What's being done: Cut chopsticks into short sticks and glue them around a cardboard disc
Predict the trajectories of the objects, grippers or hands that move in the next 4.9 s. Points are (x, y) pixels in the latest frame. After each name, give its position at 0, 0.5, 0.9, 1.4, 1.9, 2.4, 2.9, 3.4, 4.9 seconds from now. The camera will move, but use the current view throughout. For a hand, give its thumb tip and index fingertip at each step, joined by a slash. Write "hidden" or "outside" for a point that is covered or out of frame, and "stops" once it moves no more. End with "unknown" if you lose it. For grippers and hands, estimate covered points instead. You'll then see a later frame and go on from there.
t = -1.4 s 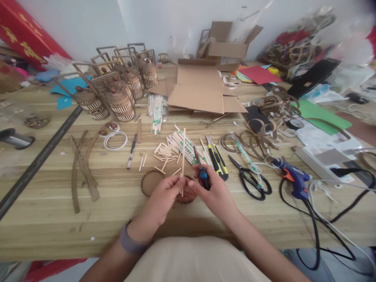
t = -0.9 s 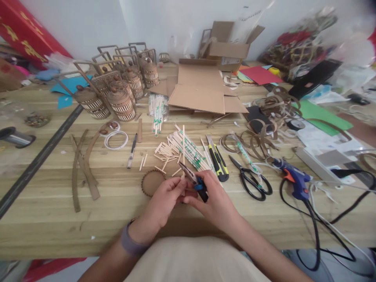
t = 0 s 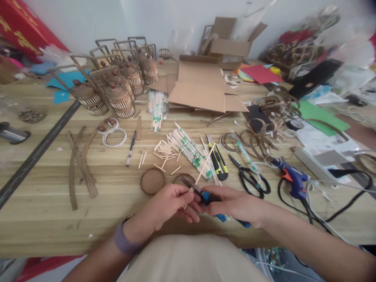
blue-handled pliers: (207, 197) (205, 196) (206, 198) (206, 195) (207, 196) (204, 194) (217, 185) (201, 180) (198, 183)
bare wooden chopstick: (201, 174) (202, 172) (205, 171) (204, 171) (205, 172) (205, 170) (199, 160) (195, 181) (205, 170)
short wooden stick pieces: (188, 197) (188, 198) (190, 199) (190, 195) (190, 195) (189, 195) (182, 184) hidden (187, 193)
left hand: (203, 193)/(200, 206) (204, 193)/(200, 205) (204, 195)/(201, 206) (204, 190)/(197, 200) (203, 190)/(196, 201) (203, 189)/(197, 200) (188, 184)/(185, 195) (179, 188)/(186, 188) (200, 184)/(195, 197)
right hand: (209, 212)/(203, 209) (209, 210)/(203, 208) (207, 209)/(203, 207) (208, 207)/(201, 207) (208, 209)/(202, 207) (202, 204)/(200, 206) (209, 185)/(207, 180) (197, 181)/(200, 178) (196, 188)/(187, 177)

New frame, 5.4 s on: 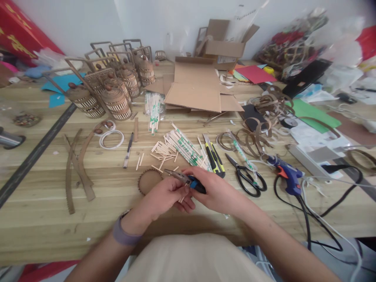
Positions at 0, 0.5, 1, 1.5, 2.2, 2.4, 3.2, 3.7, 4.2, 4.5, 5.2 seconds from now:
blue-handled pliers: (193, 183) (188, 182) (214, 192) (205, 195) (205, 195) (205, 195) (205, 197) (205, 195) (205, 195) (202, 193) (202, 193)
bare wooden chopstick: (194, 164) (187, 158) (185, 167) (196, 178) (198, 179) (198, 179) (199, 180) (198, 179) (199, 179) (196, 177) (197, 176)
short wooden stick pieces: (184, 195) (182, 187) (178, 186) (186, 196) (187, 196) (188, 196) (188, 198) (187, 196) (188, 196) (187, 189) (186, 190)
left hand: (198, 187)/(191, 199) (190, 181)/(187, 183) (188, 178)/(186, 188) (199, 189)/(196, 200) (201, 190)/(197, 204) (201, 190)/(197, 205) (201, 191)/(198, 203) (199, 188)/(195, 200) (199, 189)/(197, 204) (194, 187)/(192, 201) (192, 188)/(190, 204)
right hand: (191, 187)/(182, 178) (184, 190)/(180, 173) (208, 200)/(208, 200) (203, 208)/(200, 206) (204, 209)/(200, 207) (204, 209)/(200, 207) (204, 208)/(202, 208) (202, 208)/(197, 208) (206, 208)/(202, 206) (199, 205)/(196, 205) (200, 201)/(195, 204)

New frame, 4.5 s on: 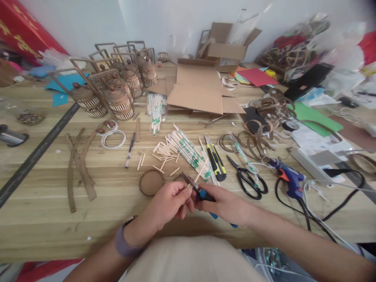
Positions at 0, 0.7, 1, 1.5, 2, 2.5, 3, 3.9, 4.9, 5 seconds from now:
blue-handled pliers: (203, 194) (203, 195) (213, 190) (197, 179) (191, 176) (203, 181) (194, 184) (195, 183) (217, 198) (214, 199)
bare wooden chopstick: (197, 179) (199, 177) (185, 167) (190, 179) (191, 183) (193, 188) (188, 191) hidden (189, 181) (191, 186)
short wooden stick pieces: (188, 190) (188, 191) (175, 181) (177, 180) (178, 180) (179, 180) (184, 189) (180, 188) (183, 189) (186, 191)
left hand: (196, 188)/(193, 202) (194, 189)/(191, 205) (181, 180)/(180, 191) (176, 185)/(181, 188) (178, 183)/(180, 190) (187, 176)/(183, 188) (194, 184)/(190, 197) (192, 180)/(189, 188) (194, 184)/(192, 192) (198, 187)/(195, 197)
right hand: (200, 206)/(197, 206) (201, 203)/(196, 205) (207, 194)/(207, 197) (195, 180)/(195, 177) (191, 178)/(193, 177) (198, 186)/(195, 185) (193, 189)/(182, 173) (186, 190)/(183, 169) (212, 211)/(205, 205) (209, 211)/(203, 207)

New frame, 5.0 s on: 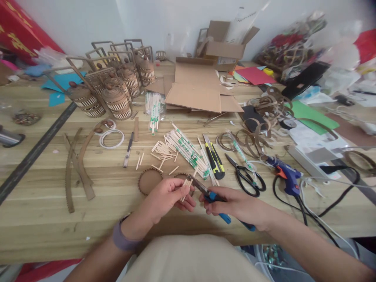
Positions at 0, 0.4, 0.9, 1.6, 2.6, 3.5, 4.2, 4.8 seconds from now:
blue-handled pliers: (212, 197) (204, 194) (204, 195) (202, 194) (213, 180) (200, 179) (198, 177) (202, 174)
bare wooden chopstick: (189, 184) (192, 188) (193, 186) (192, 184) (186, 176) (189, 185) hidden hidden
short wooden stick pieces: (185, 190) (187, 193) (187, 192) (186, 190) (178, 184) (181, 186) (184, 186) (178, 185)
left hand: (196, 185)/(194, 196) (199, 188)/(196, 201) (199, 188)/(194, 201) (198, 187)/(192, 201) (186, 183)/(183, 196) (189, 187)/(185, 201) (195, 183)/(193, 190) (188, 177)/(186, 186)
right hand: (208, 209)/(202, 205) (201, 208)/(196, 207) (201, 208)/(196, 209) (198, 206)/(194, 208) (207, 187)/(205, 186) (193, 182)/(195, 183) (190, 185)/(188, 172) (193, 179)/(192, 170)

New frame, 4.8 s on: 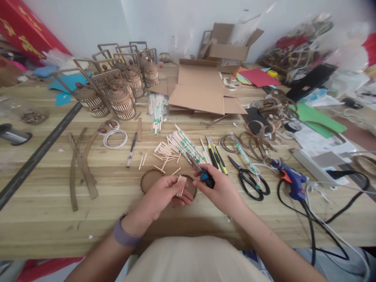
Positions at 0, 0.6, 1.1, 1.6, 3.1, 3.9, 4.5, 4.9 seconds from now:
blue-handled pliers: (204, 176) (210, 171) (216, 176) (220, 184) (236, 172) (214, 178) (214, 198) (262, 171)
short wooden stick pieces: (181, 186) (158, 153) (163, 156) stops
wooden chopstick from a wrapped pair: hidden (223, 204) (223, 204) hidden (222, 174) (209, 162) (172, 169) (150, 160)
green-printed clear wrapper: hidden hidden hidden hidden (210, 190) (201, 189) (234, 236) (245, 152)
left hand: (190, 179)/(188, 188) (166, 150)/(165, 151) (170, 168)/(168, 171) (186, 183)/(184, 188) (206, 198)/(198, 213) (200, 190)/(196, 207) (162, 149)/(166, 157) (130, 146)/(137, 148)
right hand: (196, 181)/(195, 172) (205, 172)/(205, 166) (217, 180)/(218, 178) (226, 189)/(224, 188) (228, 164)/(225, 164) (202, 173)/(202, 182) (204, 196)/(209, 202) (252, 169)/(254, 170)

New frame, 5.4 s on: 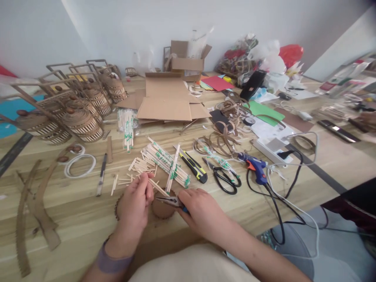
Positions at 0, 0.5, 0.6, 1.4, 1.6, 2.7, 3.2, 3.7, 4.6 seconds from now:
blue-handled pliers: (181, 205) (198, 190) (199, 186) (184, 190) (183, 192) (191, 200) (188, 205) stops
wooden chopstick from a wrapped pair: (155, 186) (174, 183) (187, 168) (158, 171) (159, 171) (153, 166) (172, 183) (176, 184) (177, 184)
left hand: (151, 170)/(155, 176) (159, 178)/(163, 183) (166, 184)/(170, 192) (169, 185)/(172, 192) (173, 188)/(174, 196) (166, 189)/(168, 197) (177, 205)/(179, 213) (178, 207)/(181, 217) (178, 206)/(180, 217)
right hand: (179, 210)/(180, 209) (191, 189)/(194, 194) (187, 186)/(193, 193) (169, 203)/(171, 185) (171, 202)/(170, 184) (189, 219)/(183, 213) (194, 224)/(183, 219) (194, 224)/(181, 218) (194, 220)/(188, 220)

